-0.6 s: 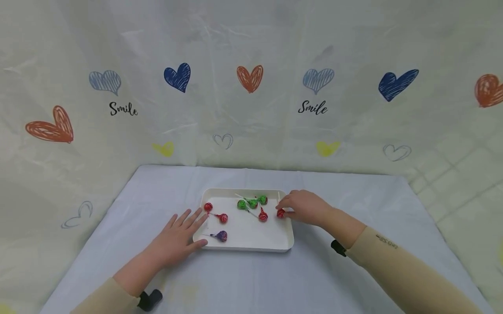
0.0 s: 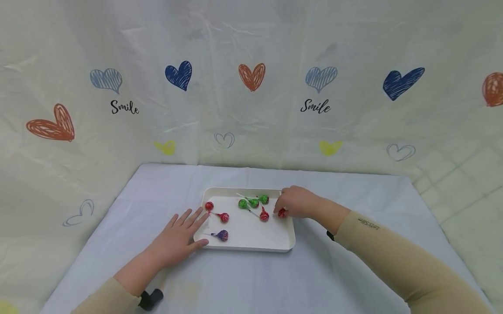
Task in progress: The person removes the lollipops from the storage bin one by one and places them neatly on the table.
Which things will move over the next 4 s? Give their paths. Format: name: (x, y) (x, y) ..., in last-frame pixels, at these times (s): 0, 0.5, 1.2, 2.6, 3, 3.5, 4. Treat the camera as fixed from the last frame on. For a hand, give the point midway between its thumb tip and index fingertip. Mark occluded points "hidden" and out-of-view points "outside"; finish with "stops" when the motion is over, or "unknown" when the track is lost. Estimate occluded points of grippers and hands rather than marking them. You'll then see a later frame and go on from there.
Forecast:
red lollipop: (282, 212) (281, 212) (280, 204) (308, 225) (311, 227) stops
right hand: (286, 216) (285, 216) (285, 209) (315, 228) (316, 225) (320, 226) (320, 229)

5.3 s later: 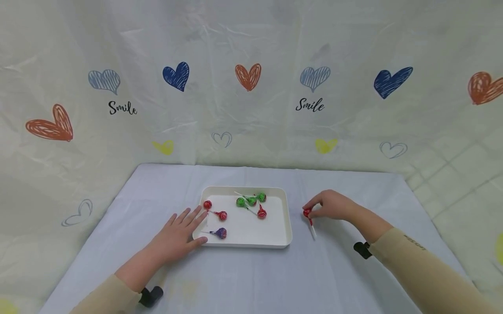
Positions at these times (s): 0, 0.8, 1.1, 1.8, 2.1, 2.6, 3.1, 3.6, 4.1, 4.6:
red lollipop: (307, 214) (299, 216) (300, 218) stops
right hand: (314, 215) (306, 218) (306, 220) (307, 217) (304, 213) (290, 209) (278, 209) (268, 215) (266, 217) (268, 224)

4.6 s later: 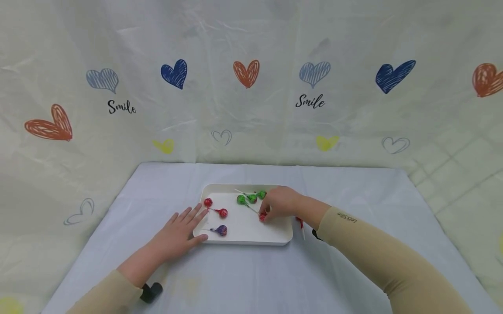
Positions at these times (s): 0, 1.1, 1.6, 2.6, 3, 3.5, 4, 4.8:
red lollipop: (263, 216) (264, 217) (264, 215) (266, 217) (266, 217) (267, 218) (266, 215) (291, 202)
right hand: (269, 221) (268, 222) (268, 221) (270, 218) (271, 215) (270, 219) (272, 216) (297, 203)

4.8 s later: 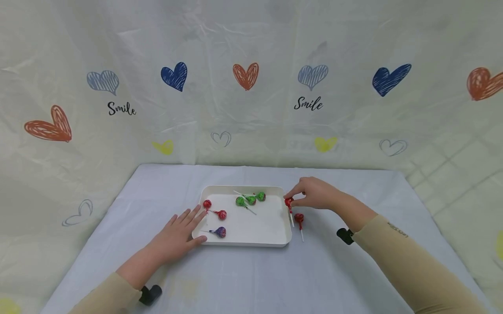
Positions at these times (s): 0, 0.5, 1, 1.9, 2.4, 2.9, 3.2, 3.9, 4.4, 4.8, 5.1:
red lollipop: (289, 203) (312, 211) (309, 218) stops
right hand: (295, 204) (317, 212) (315, 218) (311, 208) (295, 201) (275, 197) (271, 198) (269, 200) (274, 202) stops

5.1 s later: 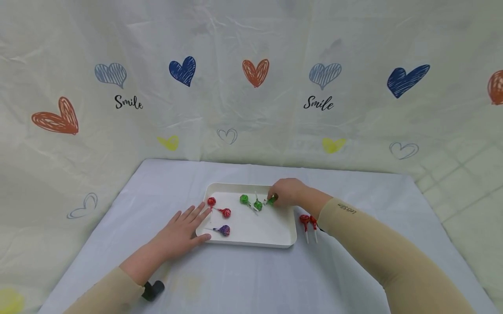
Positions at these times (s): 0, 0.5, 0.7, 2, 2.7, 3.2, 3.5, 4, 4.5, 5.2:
green lollipop: (273, 199) (275, 192) (278, 192) (338, 220) (340, 226) (340, 226) (338, 225) (337, 221) (327, 220) (323, 221)
right hand: (278, 203) (281, 198) (284, 198) (344, 225) (347, 228) (348, 227) (347, 228) (343, 223) (332, 221) (329, 223)

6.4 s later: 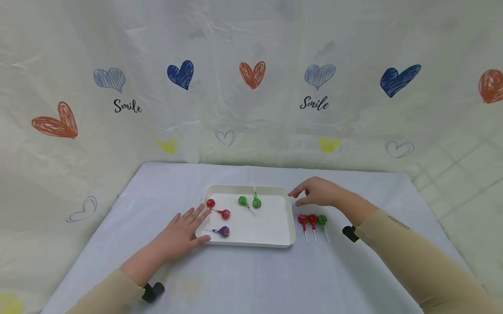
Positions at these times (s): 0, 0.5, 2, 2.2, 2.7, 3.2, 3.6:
green lollipop: (256, 202) (256, 202) (264, 211) (265, 213) (267, 212) stops
right hand: (300, 203) (275, 199) (269, 216) (270, 217) (274, 212) stops

